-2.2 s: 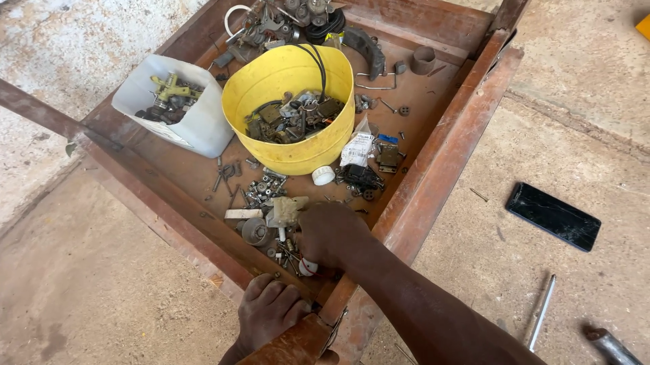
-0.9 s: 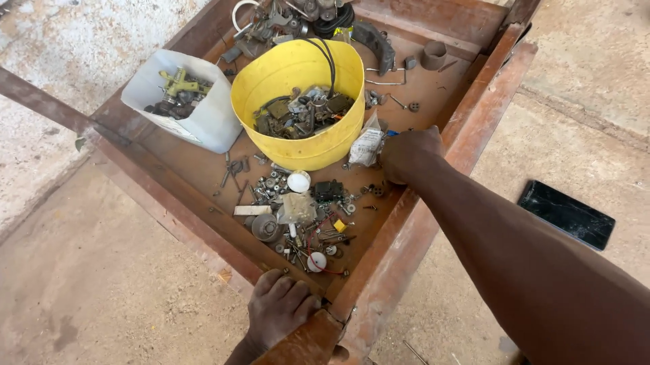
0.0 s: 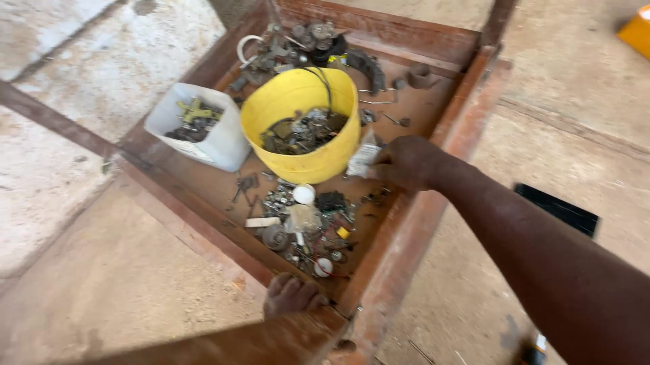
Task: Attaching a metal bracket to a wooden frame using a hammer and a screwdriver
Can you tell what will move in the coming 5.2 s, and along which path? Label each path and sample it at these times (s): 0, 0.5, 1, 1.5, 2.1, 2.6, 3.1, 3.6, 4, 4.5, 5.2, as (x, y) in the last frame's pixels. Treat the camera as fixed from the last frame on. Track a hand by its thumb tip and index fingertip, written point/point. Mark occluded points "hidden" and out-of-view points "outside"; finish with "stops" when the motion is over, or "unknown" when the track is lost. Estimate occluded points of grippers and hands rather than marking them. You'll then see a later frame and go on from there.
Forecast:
small silver screw: hidden hidden hidden hidden (387, 263) (364, 308) (347, 318) (348, 315) (350, 319) (361, 325) (358, 322)
left hand: (356, 343)/(314, 320) (338, 317)/(321, 310) (374, 350)/(334, 310) (372, 363)/(338, 315) (355, 345)/(340, 299) (356, 348)/(330, 314) (350, 349)/(339, 324) (374, 356)/(342, 327) (363, 357)/(327, 330) (359, 325)/(335, 317) (359, 347)/(347, 327)
right hand: (377, 178)/(381, 175) (395, 178)/(404, 178) (402, 176)/(408, 174) (392, 174)/(393, 175) (419, 293)/(406, 272) (398, 340)/(389, 322) (379, 345)/(373, 327) (382, 341)/(378, 327) (387, 348)/(378, 341) (385, 352)/(379, 350) (381, 349)/(374, 348)

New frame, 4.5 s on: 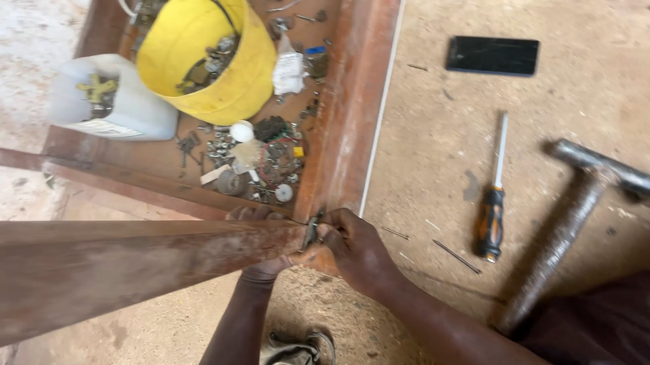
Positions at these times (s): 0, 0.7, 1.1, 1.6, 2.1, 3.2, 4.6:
screwdriver with black and orange handle: (497, 188) (497, 188) (497, 188) (497, 188) (497, 188) (482, 181) (433, 302)
left hand: (300, 222)/(281, 225) (305, 238)/(291, 227) (319, 253)/(298, 210) (322, 253)/(295, 214) (316, 253)/(297, 217) (302, 256)/(288, 223) (299, 347)/(269, 311)
right hand: (321, 231)/(320, 233) (317, 231)/(313, 233) (315, 235)/(314, 236) (318, 228)/(316, 233) (321, 218)/(317, 231) (441, 215)/(462, 208) outside/(436, 326)

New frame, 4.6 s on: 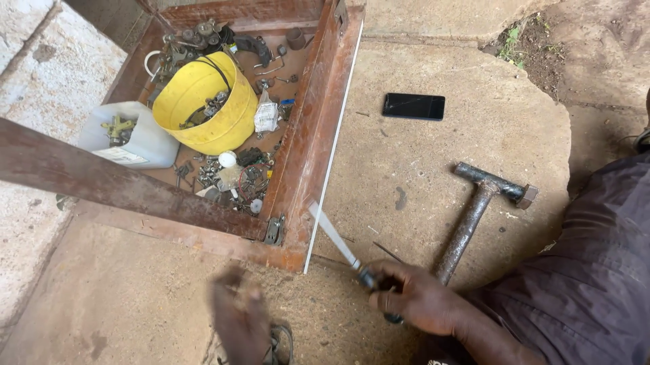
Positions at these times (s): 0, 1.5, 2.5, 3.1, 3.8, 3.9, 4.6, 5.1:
screwdriver with black and orange handle: (355, 264) (344, 287) (352, 266) (346, 261) (344, 264) (344, 262) (344, 260) (336, 260)
left hand: (254, 282)/(238, 263) (313, 295)/(326, 270) (305, 237)/(319, 245) (300, 235)/(311, 242) (295, 231)/(304, 239) (295, 231)/(304, 240) (293, 230)/(302, 240) (288, 226)/(302, 229)
right hand: (371, 302)/(357, 281) (402, 303)/(373, 277) (375, 292)/(370, 274) (367, 276)/(360, 269) (366, 275)/(358, 273) (362, 277)/(359, 274) (356, 274)/(353, 273) (348, 290)/(351, 276)

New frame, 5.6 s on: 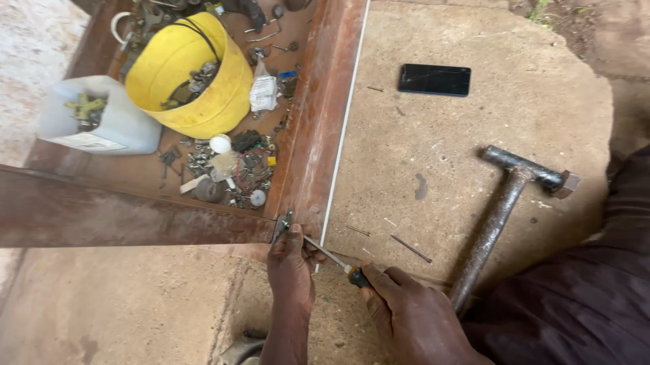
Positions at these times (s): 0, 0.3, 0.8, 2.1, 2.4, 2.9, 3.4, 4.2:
screwdriver with black and orange handle: (348, 270) (356, 275) (352, 269) (355, 271) (357, 271) (355, 271) (362, 266) (361, 264)
right hand: (369, 294)/(367, 270) (381, 291)/(366, 283) (370, 312)/(383, 288) (364, 311)/(375, 283) (372, 305)/(376, 267) (377, 313)/(374, 274) (394, 279)/(374, 280) (377, 295)/(376, 281)

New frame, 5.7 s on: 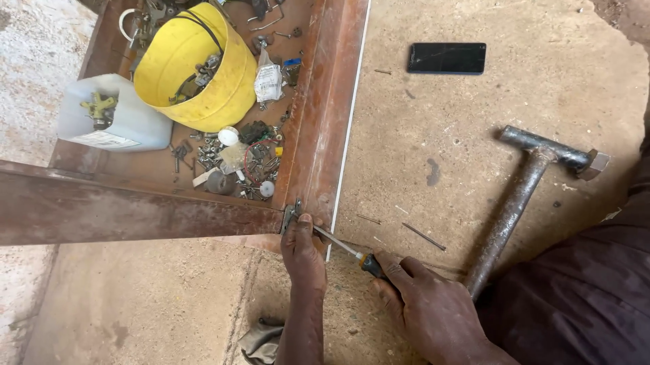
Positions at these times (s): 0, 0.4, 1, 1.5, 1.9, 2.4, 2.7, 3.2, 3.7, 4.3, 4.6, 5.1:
screwdriver with black and orange handle: (361, 258) (361, 260) (367, 256) (360, 255) (360, 263) (357, 269) (356, 264) (362, 268) (357, 255) (359, 261) (364, 271) (364, 254)
left hand: (304, 221)/(316, 224) (308, 221)/(320, 219) (307, 216)/(328, 219) (298, 223)/(312, 220) (302, 224)/(318, 222) (300, 226)/(320, 222) (301, 228)/(313, 219) (303, 228)/(310, 215) (297, 226)/(311, 220) (301, 228)/(314, 222) stops
right hand: (380, 286)/(382, 256) (379, 285)/(382, 253) (385, 277)/(386, 258) (378, 280)/(387, 277) (382, 290)/(382, 266) (379, 283)/(373, 283) (377, 287)/(381, 294) (385, 272)/(367, 293) (373, 284)/(379, 254) (378, 289)/(382, 270) (383, 282)/(380, 283) (382, 278)/(393, 252)

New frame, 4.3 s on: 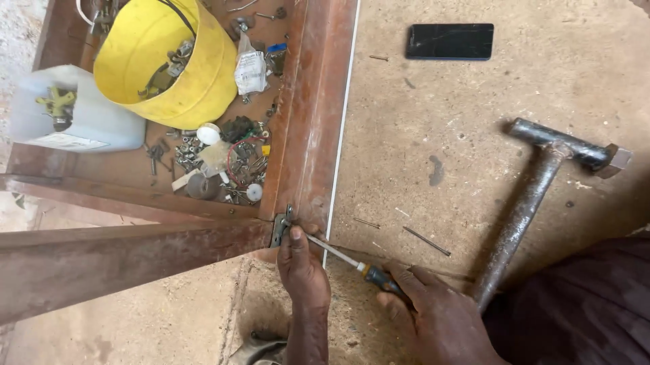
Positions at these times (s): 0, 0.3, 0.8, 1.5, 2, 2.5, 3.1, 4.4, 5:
screwdriver with black and orange handle: (362, 268) (367, 280) (367, 259) (358, 271) (347, 278) (367, 271) (367, 260) (368, 272) (368, 269)
left hand: (295, 233)/(310, 224) (302, 237)/(315, 222) (302, 232)/(315, 224) (292, 239)/(305, 229) (289, 240)/(299, 229) (300, 241)/(315, 234) (299, 239)/(312, 234) (307, 237)/(317, 227) (304, 241)/(321, 241)
right hand: (384, 299)/(387, 275) (389, 291)/(385, 290) (389, 288)/(398, 256) (377, 305)/(391, 278) (374, 299)/(376, 314) (386, 287)/(398, 292) (385, 283)/(393, 258) (382, 301)/(398, 267) (387, 264)/(392, 298)

